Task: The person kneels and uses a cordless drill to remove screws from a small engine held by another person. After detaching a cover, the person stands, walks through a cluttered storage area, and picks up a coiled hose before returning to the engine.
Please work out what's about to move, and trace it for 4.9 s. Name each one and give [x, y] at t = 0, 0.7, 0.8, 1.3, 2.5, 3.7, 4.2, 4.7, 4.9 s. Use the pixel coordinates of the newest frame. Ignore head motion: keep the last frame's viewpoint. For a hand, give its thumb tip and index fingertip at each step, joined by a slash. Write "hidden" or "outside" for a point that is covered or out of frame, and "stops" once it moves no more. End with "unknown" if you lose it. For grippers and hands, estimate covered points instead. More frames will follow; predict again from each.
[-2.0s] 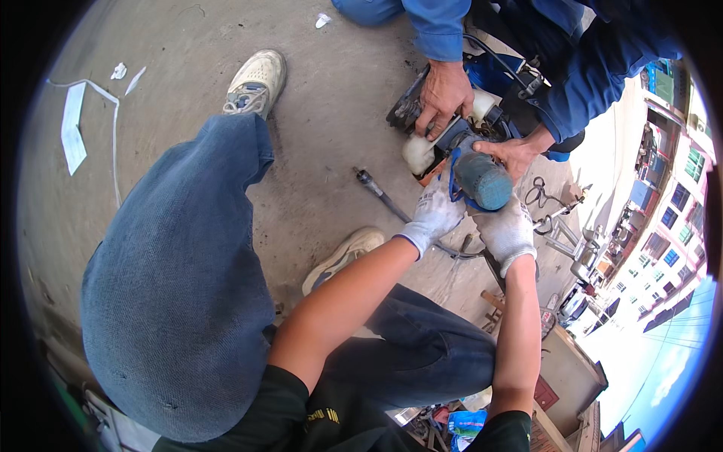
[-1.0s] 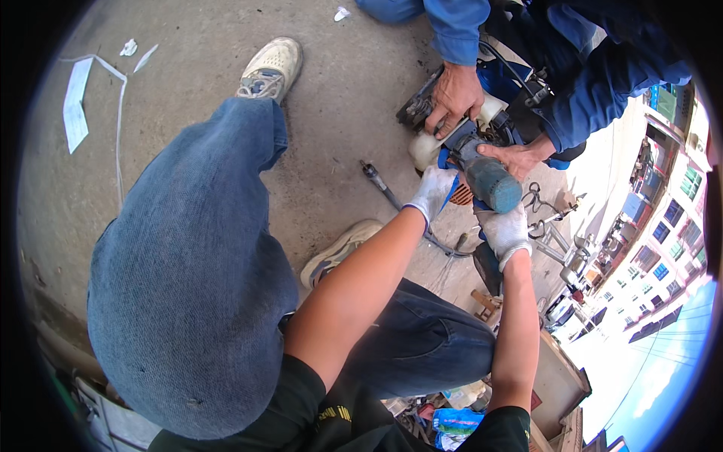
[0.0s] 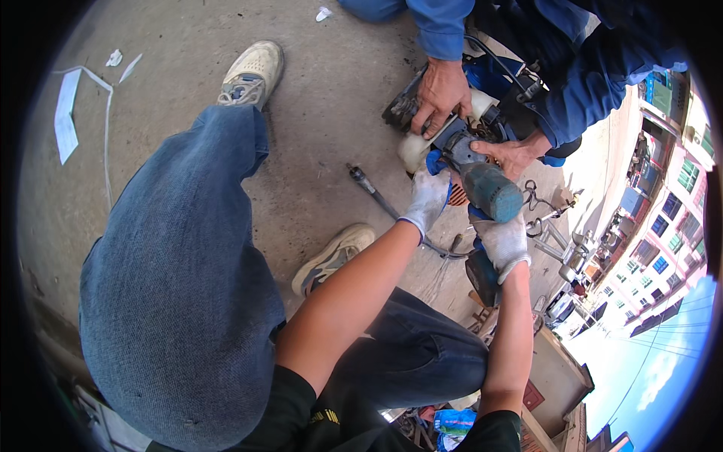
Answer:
teal cordless drill: [490, 194] [489, 210] [488, 213] [487, 221] [517, 236] [518, 147] stops
left hand: [448, 169]/[440, 155] [448, 171]/[450, 163] [446, 167]/[446, 157] [438, 166]/[440, 161] [471, 153]/[476, 153] [464, 142]/[459, 131] [465, 143]/[459, 129] [460, 162]/[441, 128] [460, 154]/[442, 128]
right hand: [472, 214]/[479, 195] [469, 226]/[473, 210] [468, 229]/[474, 211] [468, 240]/[472, 222] [499, 241]/[504, 225] [502, 170]/[507, 166] stops

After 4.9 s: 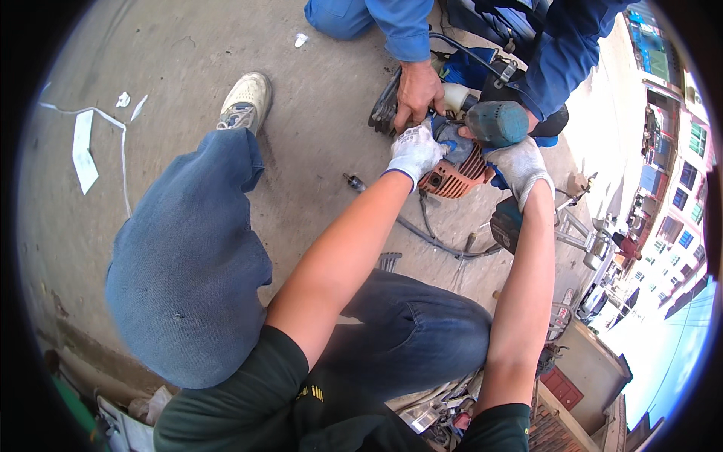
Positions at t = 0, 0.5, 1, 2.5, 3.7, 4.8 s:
teal cordless drill: [497, 125] [490, 122] [498, 133] [493, 126] [503, 145] [516, 175]
left hand: [447, 148]/[427, 127] [448, 150]/[426, 131] [450, 149]/[428, 133] [452, 157]/[440, 132] [457, 143]/[444, 131] [435, 137]/[447, 113]
right hand: [489, 152]/[491, 153] [487, 148]/[489, 144] [492, 158]/[496, 153] [497, 147]/[499, 136] [490, 169]/[492, 163] [500, 190]/[504, 168]

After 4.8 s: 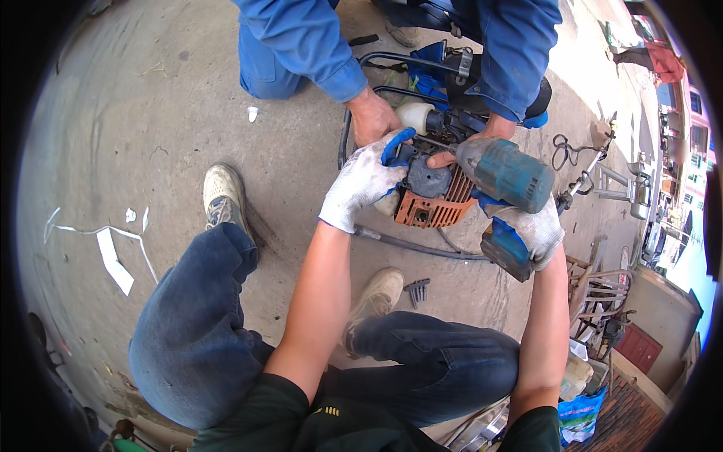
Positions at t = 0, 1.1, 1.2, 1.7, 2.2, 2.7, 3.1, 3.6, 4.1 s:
teal cordless drill: [506, 181] [491, 205] [494, 208] [494, 212] [493, 212] [496, 212] [496, 215] [493, 212] [496, 220]
left hand: [402, 171]/[409, 135] [390, 201]/[393, 192] [394, 203]/[397, 194] [397, 204]/[400, 194] [405, 208]/[409, 201] [407, 211]/[413, 200] [407, 212]/[412, 202] [401, 211]/[402, 202] [409, 217]/[409, 207]
right hand: [490, 206]/[491, 177] [481, 238]/[476, 211] [484, 239]/[477, 210] [485, 242]/[478, 213] [484, 243]/[477, 214] [487, 243]/[481, 213] [488, 246]/[481, 219] [485, 244]/[478, 217] [489, 248]/[482, 223]

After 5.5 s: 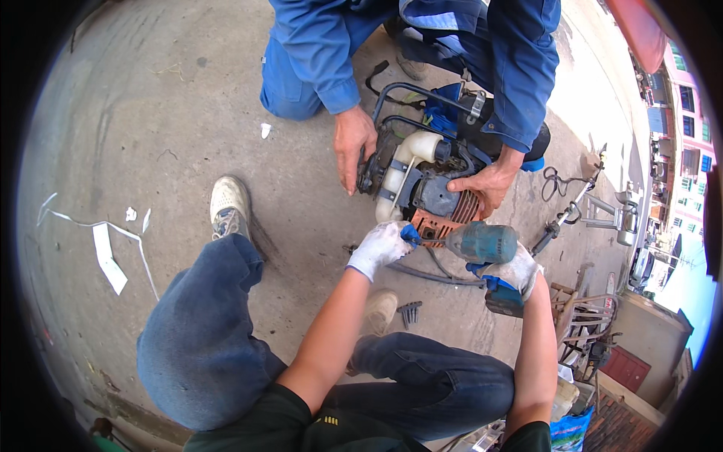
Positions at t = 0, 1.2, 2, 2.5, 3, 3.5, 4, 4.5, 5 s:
teal cordless drill: [486, 246] [483, 247] [484, 277] [537, 332] [437, 354] [399, 378] [428, 370] [474, 278] [490, 257]
left hand: [413, 246]/[411, 236] [411, 247]/[409, 236] [405, 269]/[405, 261] [472, 311]/[471, 295] [411, 318]/[412, 308] [393, 328]/[397, 322] [408, 296]/[411, 278] [453, 247]/[460, 234] [452, 219]/[461, 218]
right hand: [478, 275]/[477, 252] [475, 274]/[474, 252] [473, 301]/[471, 281] [524, 347]/[525, 327] [424, 362]/[421, 353] [392, 379]/[387, 373] [417, 372]/[417, 362] [459, 281]/[459, 271] [468, 268]/[478, 257]

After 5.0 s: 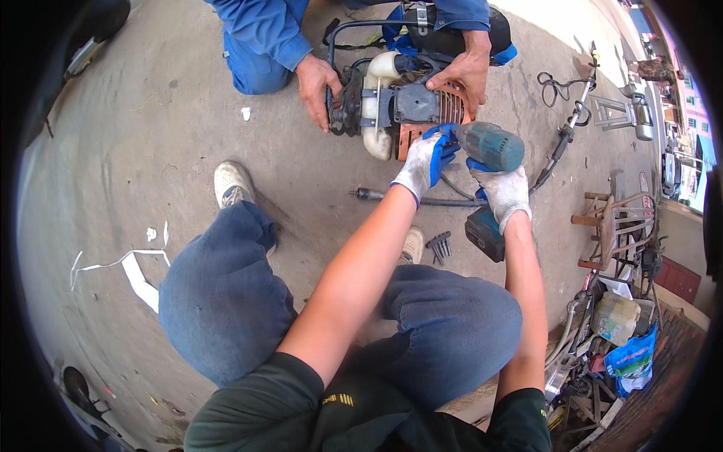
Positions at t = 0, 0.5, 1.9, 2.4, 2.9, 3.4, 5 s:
teal cordless drill: [491, 151] [471, 107] [505, 130] [512, 127] [518, 139] [522, 142] [487, 107]
left hand: [441, 129]/[453, 126] [432, 133]/[444, 131] [438, 128]/[442, 127] [432, 116]/[431, 117] [422, 113]/[430, 108] [420, 131]/[426, 133] [441, 94]/[451, 86]
right hand: [472, 168]/[479, 156] [472, 132]/[483, 123] [492, 149]/[496, 138] [494, 141]/[493, 137] [502, 156]/[501, 148] [507, 162]/[505, 152] [475, 129]/[477, 125]

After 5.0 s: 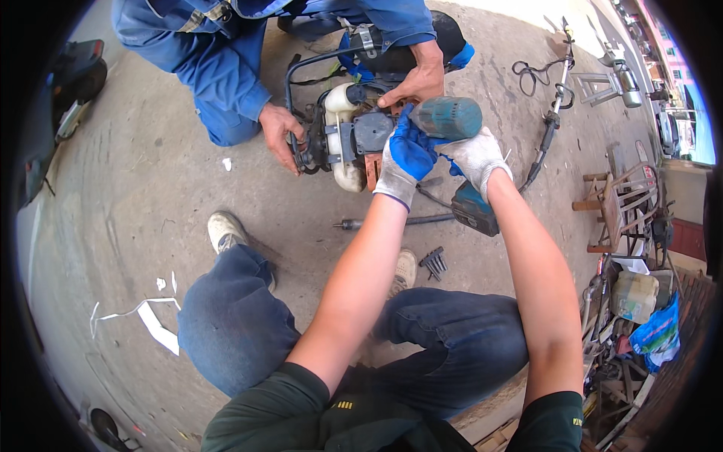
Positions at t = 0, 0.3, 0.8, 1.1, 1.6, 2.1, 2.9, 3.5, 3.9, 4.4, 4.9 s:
teal cordless drill: [447, 120] [409, 101] [387, 85] [386, 79] [387, 78] [387, 87] [442, 90] [493, 306] [471, 338] [461, 336] [459, 338]
left hand: [402, 114]/[413, 104] [390, 119]/[407, 114] [390, 140]/[371, 107] [398, 140]/[382, 109] [396, 124]/[382, 103] [386, 111]/[378, 112] [381, 115]/[365, 105] [379, 135]/[387, 134] [373, 150]/[377, 141] [396, 168]/[393, 150] [427, 289]/[434, 285]
right hand: [437, 146]/[442, 140] [428, 126]/[431, 119] [417, 105]/[421, 98] [423, 108]/[420, 99] [422, 110]/[422, 95] [428, 108]/[422, 86] [444, 119]/[438, 107] [485, 306]/[482, 297] [463, 334]/[459, 329] [455, 336]/[449, 332] [456, 337]/[450, 333]

